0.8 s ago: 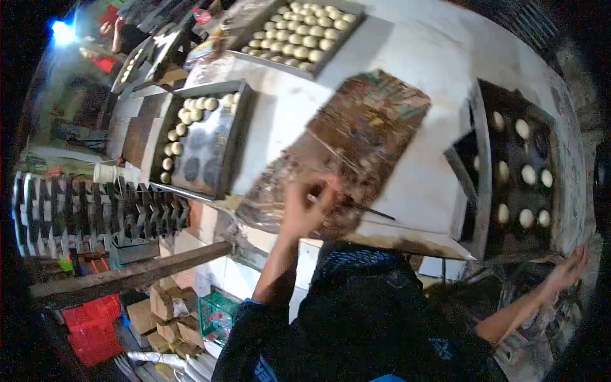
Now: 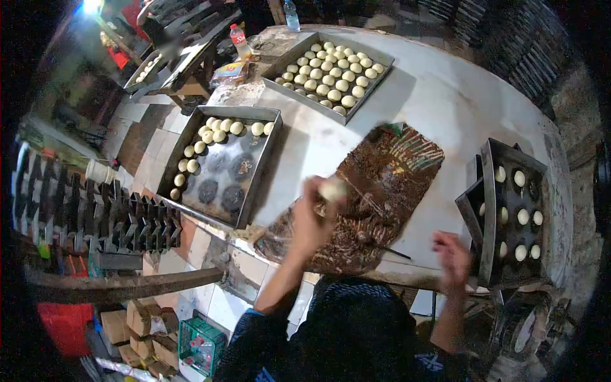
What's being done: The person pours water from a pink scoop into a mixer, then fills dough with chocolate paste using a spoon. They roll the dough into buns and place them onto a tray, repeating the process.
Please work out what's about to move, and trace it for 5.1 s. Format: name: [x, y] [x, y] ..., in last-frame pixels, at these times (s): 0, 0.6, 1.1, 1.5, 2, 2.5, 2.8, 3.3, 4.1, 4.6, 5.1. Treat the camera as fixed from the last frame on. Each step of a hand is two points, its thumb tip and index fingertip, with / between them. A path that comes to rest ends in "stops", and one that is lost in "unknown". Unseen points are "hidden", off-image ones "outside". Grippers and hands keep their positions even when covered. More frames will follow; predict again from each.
pale dough ball: [332, 190] [440, 296] [329, 347] [330, 316] [316, 265] [325, 245] [336, 248] [295, 329] outside [496, 334] [523, 252]
thin metal spoon: [391, 251] [391, 251] [391, 251] [390, 238] [368, 227] [367, 236] [366, 242] [392, 255] stops
left hand: [335, 199]/[326, 178] [443, 300]/[442, 279] [330, 348]/[341, 336] [316, 319]/[332, 299] [303, 267]/[310, 250] [316, 244]/[322, 236] [325, 244]/[334, 237] [319, 332]/[283, 320] outside [503, 344]/[512, 297] [511, 249]/[513, 244]
right hand: [443, 249]/[438, 230] [455, 294]/[451, 280] [331, 339]/[326, 329] [391, 255]/[390, 237] [384, 236]/[376, 223] [376, 240]/[372, 237] [384, 249]/[376, 238] [295, 340]/[300, 329] outside [495, 336]/[506, 331] [533, 271]/[535, 259]

